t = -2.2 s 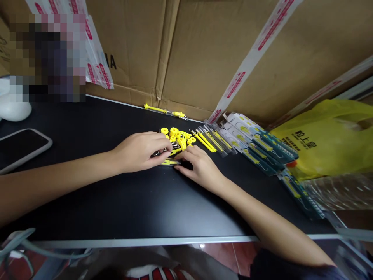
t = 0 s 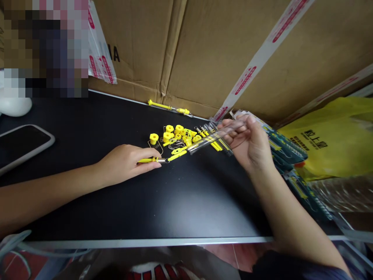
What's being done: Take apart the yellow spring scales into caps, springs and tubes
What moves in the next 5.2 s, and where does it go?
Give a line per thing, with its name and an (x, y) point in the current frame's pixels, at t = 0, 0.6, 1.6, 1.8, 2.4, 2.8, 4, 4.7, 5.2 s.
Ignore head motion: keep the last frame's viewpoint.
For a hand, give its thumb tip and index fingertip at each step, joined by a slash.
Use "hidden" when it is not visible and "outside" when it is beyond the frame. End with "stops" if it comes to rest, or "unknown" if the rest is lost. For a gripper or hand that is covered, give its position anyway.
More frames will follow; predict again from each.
yellow spring scale rod with spring: (147, 160) (149, 163) (151, 163) (152, 164) (156, 166) hidden hidden hidden hidden
clear plastic tube: (217, 136) (224, 132) hidden hidden hidden hidden hidden hidden hidden
flat yellow plastic clip: (177, 156) (170, 166) (170, 167) (170, 168) (178, 166) (177, 166) (174, 173) (186, 150) hidden
round yellow cap: (154, 159) (156, 162) (157, 163) (158, 164) (162, 165) hidden hidden hidden hidden
left hand: (159, 165)/(158, 160) (159, 169)/(159, 164) (161, 169)/(161, 165) (162, 170)/(163, 165) (167, 170)/(167, 166) (169, 168)/(170, 166) (166, 172)/(166, 172) (162, 165)/(163, 161) (163, 169)/(164, 162)
right hand: (246, 115)/(234, 120) (223, 132)/(221, 124) (192, 157)/(186, 150) (175, 177)/(170, 164) (178, 171)/(177, 170) (178, 169)/(177, 173) (177, 173)/(177, 182) (190, 151)/(188, 158) (168, 148)/(165, 147)

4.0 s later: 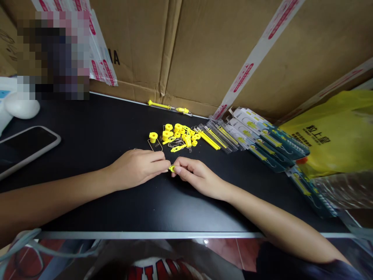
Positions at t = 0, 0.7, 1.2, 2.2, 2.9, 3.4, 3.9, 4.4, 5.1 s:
yellow spring scale rod with spring: hidden hidden hidden (164, 159) (159, 159) (170, 157) (173, 163) (166, 156) (163, 167)
flat yellow plastic clip: (172, 169) (184, 147) hidden hidden hidden hidden hidden hidden hidden
round yellow cap: hidden hidden hidden (171, 161) (158, 175) (166, 160) (168, 164) (159, 156) (157, 167)
bent metal wire hook: hidden hidden hidden hidden hidden hidden hidden (180, 156) (174, 169)
left hand: (164, 168)/(165, 168) (161, 162)/(163, 158) (162, 165)/(163, 159) (159, 161)/(163, 158) (152, 160)/(164, 157) (155, 172)/(165, 171) (155, 170)/(164, 172) (148, 157)/(153, 159) (162, 172)/(167, 160)
right hand: (175, 169)/(176, 177) (188, 148)/(186, 155) (167, 146)/(165, 145) (175, 165)/(176, 165) (187, 152)/(174, 164) (174, 172)/(170, 157) (173, 169)/(170, 162) (176, 162)/(180, 164) (175, 161)/(178, 164)

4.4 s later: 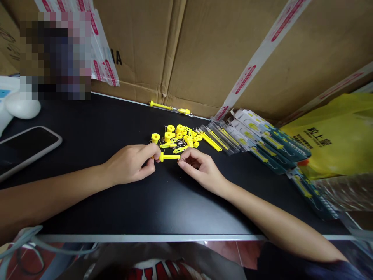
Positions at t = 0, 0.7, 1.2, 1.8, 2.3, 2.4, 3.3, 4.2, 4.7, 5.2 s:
yellow spring scale rod with spring: (169, 157) (166, 168) (167, 168) (169, 175) (170, 173) (168, 174) (169, 169) (167, 168) (167, 169) (169, 173)
round yellow cap: (161, 157) (159, 168) (158, 167) hidden hidden hidden hidden hidden hidden hidden
bent metal wire hook: (183, 158) (177, 171) (179, 169) (179, 169) (180, 169) (180, 168) (176, 164) (177, 164) (176, 163) (176, 168)
left hand: (151, 158)/(156, 160) (165, 173)/(170, 161) (163, 169)/(172, 159) (167, 177)/(181, 163) (166, 173)/(182, 162) (167, 174)/(183, 161) (167, 169)/(179, 156) (167, 170)/(179, 155) (168, 173)/(179, 153) (169, 174)/(181, 158)
right hand: (179, 164)/(182, 166) (178, 163)/(181, 166) (172, 179)/(178, 172) (170, 185)/(177, 182) (171, 180)/(169, 190) (171, 181)/(171, 191) (170, 175)/(175, 187) (171, 177)/(175, 186) (173, 174)/(174, 182) (172, 182)/(182, 187)

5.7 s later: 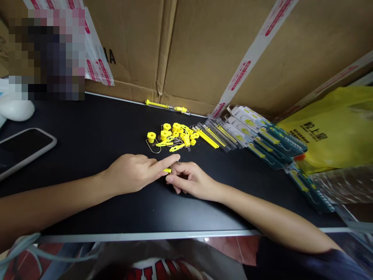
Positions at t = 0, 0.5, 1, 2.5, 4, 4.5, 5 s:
yellow spring scale rod with spring: (167, 170) (168, 170) (154, 150) (162, 158) (172, 164) (164, 146) (162, 140)
round yellow cap: hidden hidden hidden hidden (171, 164) (183, 147) (183, 141)
left hand: (164, 170)/(176, 157) (164, 171)/(176, 158) (155, 150)/(156, 141) (154, 169)/(169, 145) (160, 166)/(164, 164) (150, 148)/(154, 145) (152, 147)/(155, 143)
right hand: (166, 180)/(173, 187) (168, 182)/(181, 187) (182, 157)/(191, 167) (175, 157)/(174, 162) (170, 173)/(170, 162) (180, 153)/(182, 145) (184, 144)/(182, 138)

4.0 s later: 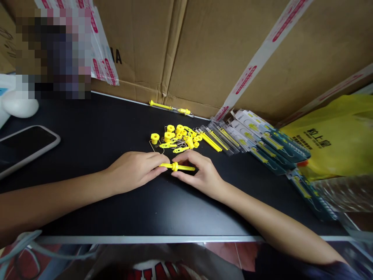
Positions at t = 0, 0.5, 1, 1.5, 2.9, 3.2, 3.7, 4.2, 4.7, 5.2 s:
yellow spring scale rod with spring: (177, 166) (168, 148) (168, 142) (169, 152) (219, 129) (219, 130) (223, 132) stops
round yellow cap: (175, 166) (187, 149) (187, 143) hidden hidden hidden hidden hidden hidden hidden
assembled yellow spring scale: (171, 108) (171, 108) (171, 108) (171, 108) (171, 108) (171, 108) (171, 108) (173, 107) (163, 90) (163, 150)
left hand: (164, 168)/(168, 166) (155, 149)/(159, 146) (156, 148)/(159, 145) (160, 155)/(162, 152) (157, 157)/(167, 143) (157, 157)/(166, 144) (173, 141)/(177, 131) (177, 111)/(178, 107) (165, 96)/(168, 87) (164, 156)/(173, 144)
right hand: (173, 175)/(174, 164) (184, 155)/(186, 148) (187, 146)/(186, 140) (190, 147)/(181, 138) (224, 132)/(228, 133) (212, 132)/(215, 134) (185, 167)/(193, 167) (195, 157)/(192, 166) (180, 153)/(173, 171) outside

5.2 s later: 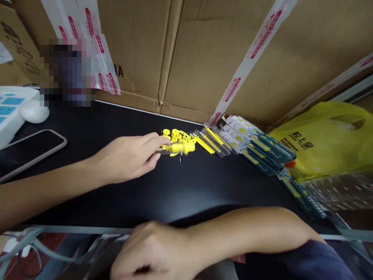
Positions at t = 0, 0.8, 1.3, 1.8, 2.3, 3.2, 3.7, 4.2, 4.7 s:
assembled yellow spring scale: (157, 150) (147, 160) (145, 160) (148, 158) (145, 160) stops
left hand: (158, 154)/(167, 145) (157, 167)/(163, 159) (169, 181)/(152, 162) (161, 167)/(159, 159) (160, 166)/(159, 158) (158, 167)/(152, 161) (159, 167)/(153, 160) stops
right hand: outside/(139, 279) (175, 168)/(176, 170) (173, 166)/(176, 171) (177, 164)/(179, 169) (175, 167)/(177, 167) (174, 168)/(176, 167) stops

